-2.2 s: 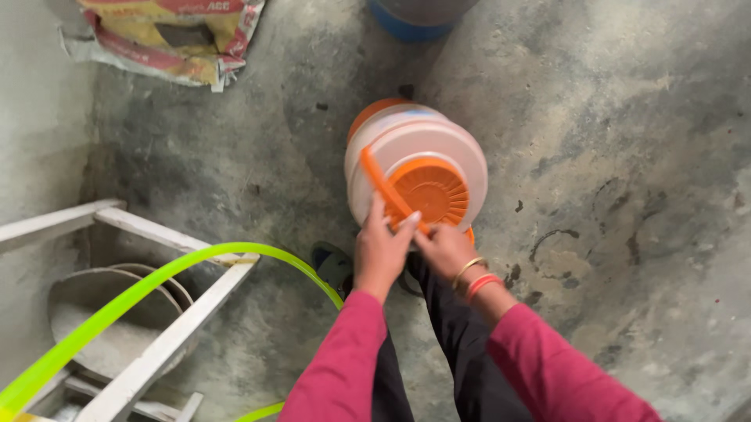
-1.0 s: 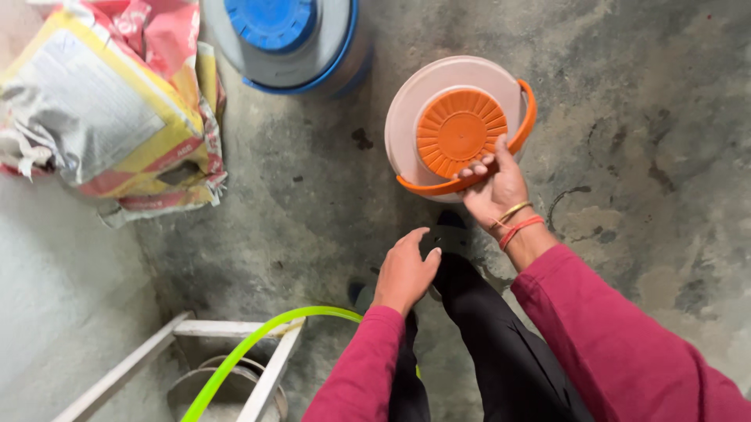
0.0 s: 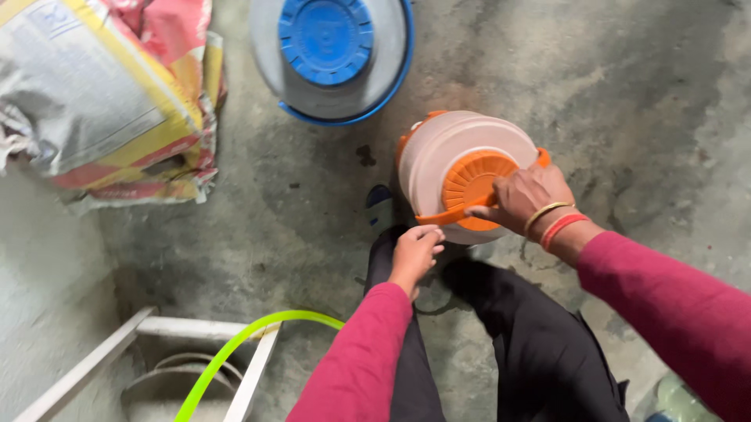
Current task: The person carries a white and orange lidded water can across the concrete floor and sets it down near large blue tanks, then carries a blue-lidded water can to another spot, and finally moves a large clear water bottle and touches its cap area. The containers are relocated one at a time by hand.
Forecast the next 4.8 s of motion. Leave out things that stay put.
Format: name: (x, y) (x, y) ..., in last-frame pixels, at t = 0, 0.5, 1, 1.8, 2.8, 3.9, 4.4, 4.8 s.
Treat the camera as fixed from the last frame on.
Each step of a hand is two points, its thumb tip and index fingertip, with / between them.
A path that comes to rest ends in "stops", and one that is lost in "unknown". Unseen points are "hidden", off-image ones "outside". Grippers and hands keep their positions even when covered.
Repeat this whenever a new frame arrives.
white and orange lidded water can: (469, 176) (472, 178) (511, 180) (677, 150) (707, 152) (674, 135) (687, 132) (750, 114)
left hand: (441, 226)/(443, 222) (442, 242)/(440, 230) (475, 251)/(460, 230) (573, 215)/(572, 203) (667, 193)/(655, 187) (637, 90)/(619, 90) (643, 189)/(622, 184) (697, 171)/(672, 165)
right hand: (472, 214)/(507, 204) (463, 254)/(481, 243) (487, 245)/(501, 254) outside/(717, 188) (676, 202)/(700, 173) (653, 205)/(656, 203) (690, 201)/(677, 194) outside

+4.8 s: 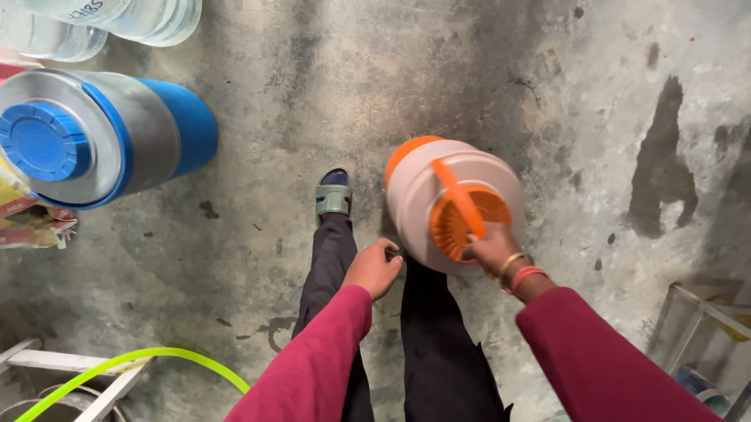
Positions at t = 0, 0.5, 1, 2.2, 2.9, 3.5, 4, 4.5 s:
white and orange lidded water can: (454, 204) (552, 188) (599, 184) (590, 171) (584, 150) (592, 159) (697, 106) outside
left hand: (400, 255)/(394, 246) (383, 244)/(376, 236) (462, 226)/(453, 214) (521, 207)/(509, 201) (535, 229)/(515, 214) (617, 254)/(585, 229) (697, 211)/(674, 187) outside
right hand: (458, 247)/(465, 240) (545, 206)/(562, 201) (597, 170)/(603, 178) (584, 193)/(570, 216) (603, 140)/(570, 165) (604, 161)/(612, 170) (694, 126)/(710, 131) outside

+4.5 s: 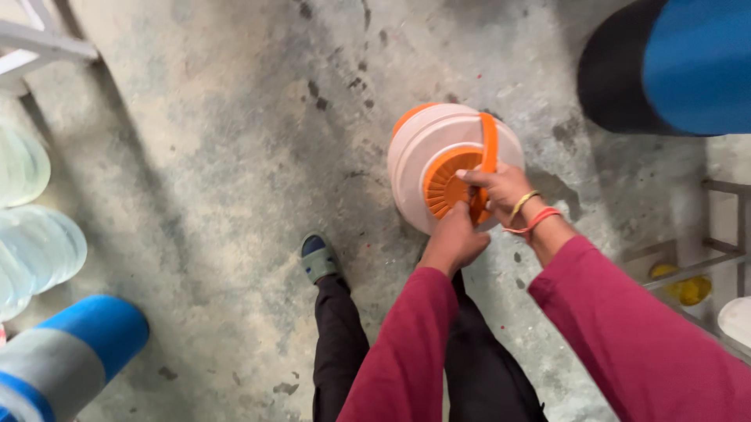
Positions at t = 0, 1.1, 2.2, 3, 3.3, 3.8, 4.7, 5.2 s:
white and orange lidded water can: (455, 170) (479, 150) (454, 143) (461, 153) (472, 153) (532, 88) (505, 72) (516, 68)
left hand: (493, 228)/(474, 205) (435, 238)/(424, 218) (323, 182)/(322, 174) (398, 214)/(393, 206) (470, 232)/(463, 221) (480, 223)/(471, 212) (337, 194)/(333, 186) (395, 138)/(397, 131)
right hand: (448, 162)/(456, 161) (484, 195)/(524, 133) (456, 183)/(455, 171) (492, 221)/(500, 209) (495, 216)/(504, 211) (511, 137)/(532, 152) (525, 99)/(559, 86) (559, 76)/(573, 62)

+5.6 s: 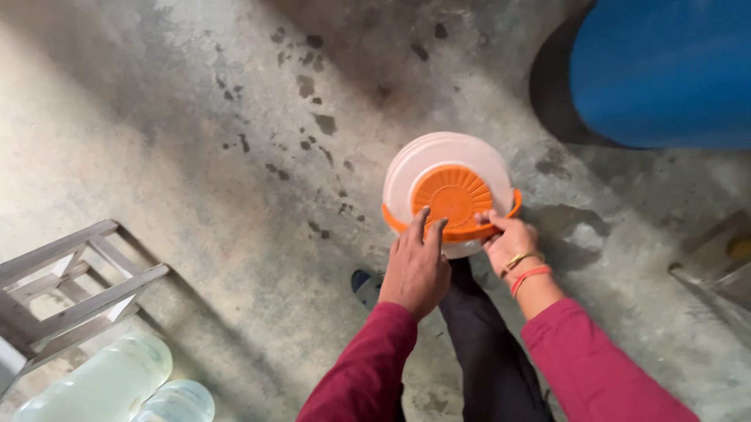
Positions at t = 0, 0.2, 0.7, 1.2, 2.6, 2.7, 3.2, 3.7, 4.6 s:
white and orange lidded water can: (448, 193) (448, 192) (449, 184) (417, 183) (359, 125) (358, 126) (348, 109) (348, 101) (319, 40)
left hand: (440, 258)/(440, 219) (451, 254)/(451, 238) (451, 255)/(449, 242) (404, 258)/(407, 243) (288, 174)/(290, 172) (281, 165)/(283, 163) (308, 146)/(306, 143) (333, 150)/(332, 147) (254, 130)/(257, 130)
right hand: (487, 198)/(484, 194) (496, 205)/(490, 208) (512, 181)/(506, 192) (470, 196)/(453, 209) (356, 161)/(378, 179) (355, 150)/(380, 174) (349, 119)/(364, 139) (343, 137)/(356, 154) (336, 67)/(338, 76)

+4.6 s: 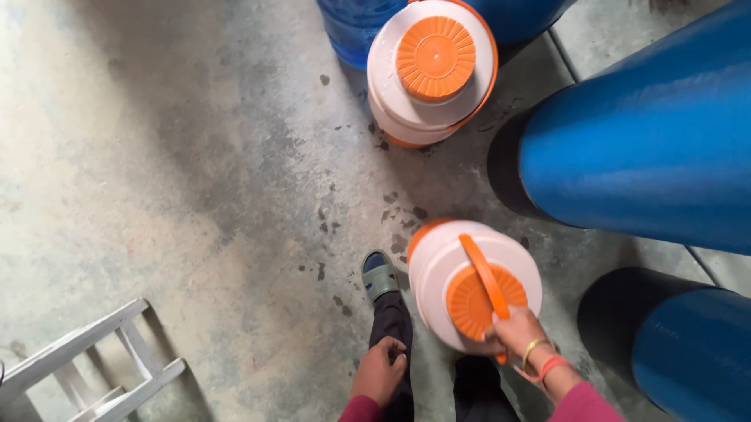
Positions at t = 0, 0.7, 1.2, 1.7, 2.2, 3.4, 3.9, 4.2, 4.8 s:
white and orange lidded water can: (474, 285) (442, 227) (444, 226) (450, 217) (448, 211) (403, 190) (403, 192) (421, 196) (444, 188)
left hand: (405, 350)/(402, 344) (374, 333)/(371, 326) (381, 268)/(380, 261) (427, 234)/(433, 219) (447, 230)/(440, 232) (390, 248)/(394, 219) (360, 293)/(364, 277) (375, 298)/(383, 296) (413, 194)/(425, 170)
right hand: (486, 318)/(488, 328) (440, 264)/(454, 256) (451, 258)/(462, 251) (459, 269)/(468, 260) (431, 253)/(451, 263) (415, 253)/(429, 250) (361, 231)/(390, 235) (382, 199)/(409, 224) (447, 223)/(463, 222)

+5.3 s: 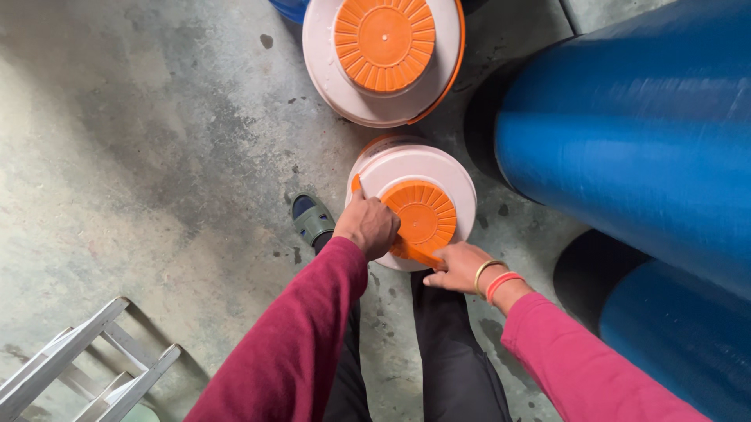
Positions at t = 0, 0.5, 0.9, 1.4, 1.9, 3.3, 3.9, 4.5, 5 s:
white and orange lidded water can: (411, 204) (403, 204) (389, 200) (397, 196) (419, 198) (394, 284) (357, 367) (276, 361) (324, 200)
left hand: (394, 227)/(385, 229) (386, 243)/(381, 249) (381, 251)/(376, 253) (417, 237)/(411, 241) (399, 249)/(406, 241) (393, 340)/(366, 353) outside (219, 396)/(243, 415) (222, 161)/(258, 251)
right hand: (409, 282)/(437, 269) (437, 267)/(443, 266) (432, 255)/(435, 253) (441, 254)/(441, 250) (436, 261)/(436, 242) (430, 381)/(460, 353) outside outside (468, 343)/(514, 303)

